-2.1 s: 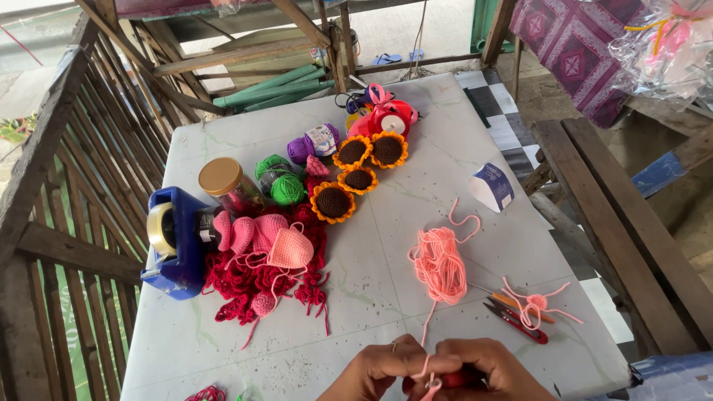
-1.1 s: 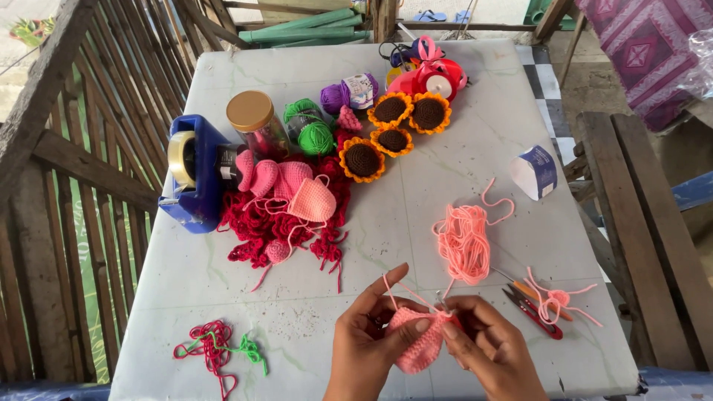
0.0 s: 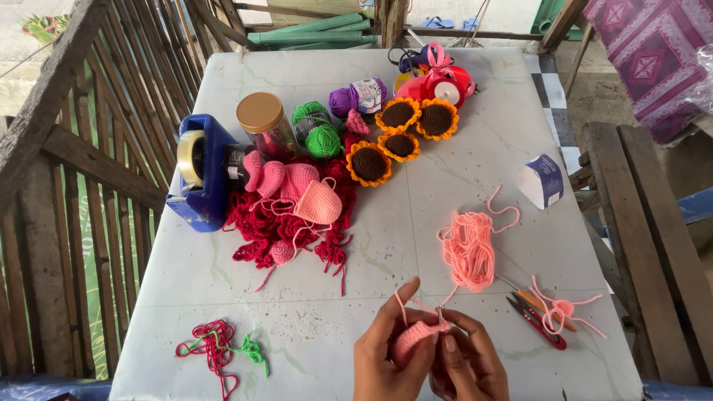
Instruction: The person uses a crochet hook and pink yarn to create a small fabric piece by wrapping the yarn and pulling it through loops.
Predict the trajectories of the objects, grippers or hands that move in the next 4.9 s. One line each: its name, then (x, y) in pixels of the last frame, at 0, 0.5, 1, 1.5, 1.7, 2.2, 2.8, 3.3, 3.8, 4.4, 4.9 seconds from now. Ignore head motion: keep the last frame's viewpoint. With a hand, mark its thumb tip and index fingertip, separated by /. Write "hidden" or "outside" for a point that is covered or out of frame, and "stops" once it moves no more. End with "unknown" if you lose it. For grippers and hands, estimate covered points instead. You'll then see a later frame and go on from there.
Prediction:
small pink crochet piece: (412, 342) (395, 331) (397, 357) (402, 354) (412, 340) (391, 331) (405, 358) (400, 354) (411, 354) (395, 337) (396, 344)
red-handled crochet hook: (444, 329) (479, 352) (477, 350) (471, 352) (460, 347) (465, 343) (457, 341) (474, 356) (468, 358) (470, 351) (473, 351)
left hand: (433, 333)/(419, 283) (420, 332)/(419, 302) (412, 338)/(415, 286) (417, 338)/(415, 299) (432, 336)/(433, 313) (415, 325)/(409, 301) (421, 343)/(420, 306) (414, 337)/(410, 306) (430, 339)/(432, 319) (406, 327)/(412, 310) (426, 341)/(442, 328)
right hand: (446, 340)/(437, 315) (460, 343)/(449, 308) (465, 347)/(462, 323) (463, 347)/(449, 326) (454, 336)/(447, 319) (448, 337)/(450, 304) (448, 342)/(455, 309) (457, 352)/(450, 325) (442, 342)/(439, 318) (443, 341)/(440, 304) (442, 346)/(426, 314)

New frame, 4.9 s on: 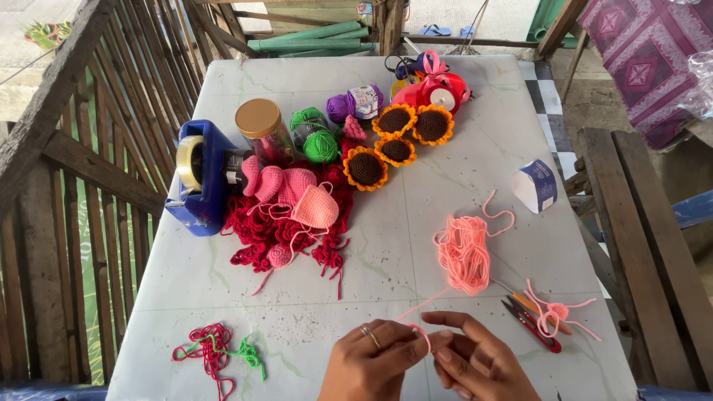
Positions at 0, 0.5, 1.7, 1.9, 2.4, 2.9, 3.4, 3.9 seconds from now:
small pink crochet piece: (394, 348) (395, 355) (407, 357) (406, 358) (406, 361) (398, 358) (403, 321) (410, 352)
red-handled crochet hook: (471, 354) (474, 353) (450, 347) (450, 345) (462, 350) (459, 359) (448, 350) (438, 343)
left hand: (423, 343)/(439, 330) (404, 334)/(406, 311) (423, 341)/(417, 303) (411, 331)/(415, 304) (415, 341)/(414, 304) (410, 346)/(407, 311) (413, 331)/(420, 314) (419, 342)/(413, 307)
right hand: (440, 349)/(424, 318) (455, 347)/(451, 323) (433, 343)/(431, 311) (433, 338)/(442, 306) (443, 342)/(452, 311) (450, 353)/(444, 328) (429, 339)/(417, 314) (433, 343)/(437, 306)

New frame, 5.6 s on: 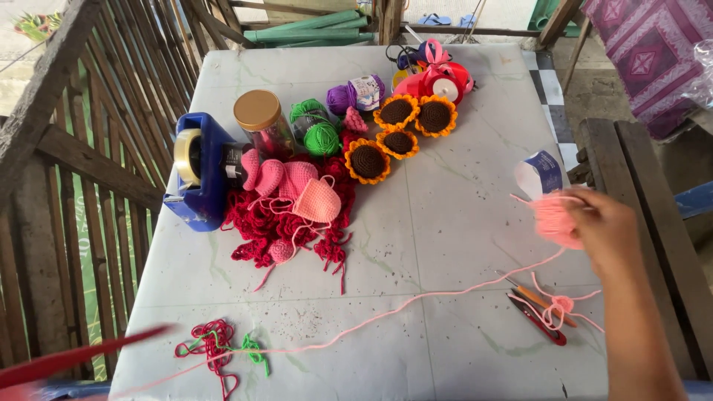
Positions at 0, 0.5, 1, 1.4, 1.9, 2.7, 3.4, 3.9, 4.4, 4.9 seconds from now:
small pink crochet piece: hidden (370, 353) (399, 352) (401, 331) (398, 344) (407, 339) (397, 349) (390, 346) (405, 336) (379, 327)
red-handled crochet hook: hidden (418, 336) (440, 340) (439, 322) (433, 321) (434, 322) (456, 339) (452, 341) (435, 329) (449, 325)
loose bundle of pink yarn: (559, 218) (486, 226) stops
right hand: (570, 204)/(571, 191) (387, 333)/(387, 321) (412, 349)/(424, 345) (421, 321)/(430, 324) (437, 328)/(413, 296) (444, 324)/(430, 324) (439, 332)/(433, 301) (452, 340)/(435, 323) (446, 325)/(431, 309) (441, 325)/(439, 295)

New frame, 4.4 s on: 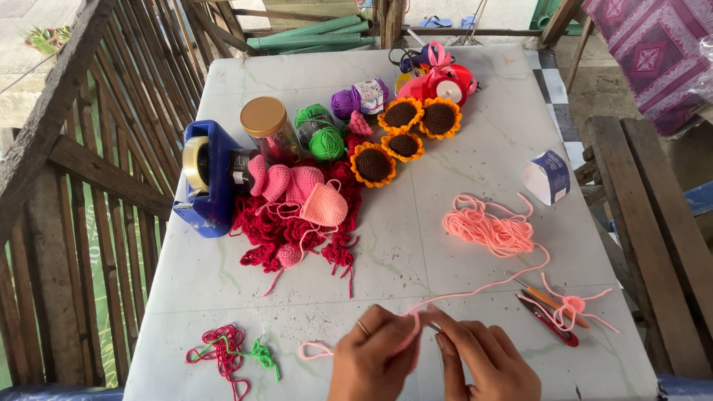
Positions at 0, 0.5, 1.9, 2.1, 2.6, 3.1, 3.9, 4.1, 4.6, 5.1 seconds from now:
small pink crochet piece: (409, 339) (383, 330) (410, 344) (382, 334) (391, 353) (399, 353) (379, 331) (411, 350) (400, 357) (406, 356)
red-handled crochet hook: (439, 331) (453, 327) hidden (438, 329) (450, 334) (447, 340) (454, 333) (453, 335) (450, 342) (433, 331)
left hand: (420, 329)/(425, 321) (405, 318)/(390, 284) (423, 333)/(412, 296) (402, 319)/(387, 283) (401, 334)/(404, 292) (415, 337)/(411, 306) (398, 318)/(389, 294) (418, 337)/(420, 306) (414, 345)/(415, 313) (417, 336)/(416, 307)
right hand: (450, 327)/(434, 312) (445, 327)/(442, 297) (439, 332)/(425, 324) (449, 330)/(421, 314) (451, 332)/(444, 319) (462, 337)/(438, 327) (441, 328)/(438, 300) (437, 338)/(420, 308) (457, 346)/(440, 316) (482, 339)/(433, 323)

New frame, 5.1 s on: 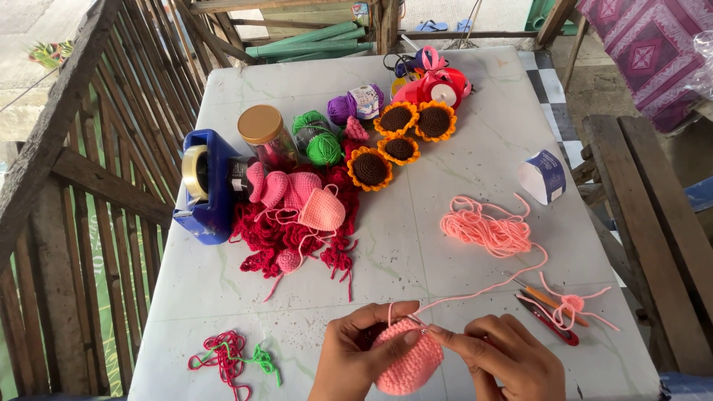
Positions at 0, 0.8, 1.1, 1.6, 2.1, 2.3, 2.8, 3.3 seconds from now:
small pink crochet piece: (407, 358) (411, 350) (398, 356) (409, 363) (424, 366) (418, 355) (409, 350) (396, 361)
red-handled crochet hook: (432, 331) (466, 352) (452, 333) (437, 334) (436, 336) (436, 336) (477, 352) (460, 343)
left hand: (417, 337)/(416, 308) (412, 332)/(417, 322) (406, 334)/(404, 299) (420, 348)/(416, 314) (433, 343)/(432, 323) (429, 337)/(420, 310) (415, 332)/(413, 311) (403, 333)/(402, 308)
right hand: (481, 338)/(432, 323) (439, 337)/(419, 328) (449, 335)/(438, 313) (457, 347)/(431, 326) (474, 347)/(440, 333) (441, 340)/(431, 334) (454, 343)/(440, 323) (457, 338)/(446, 320)

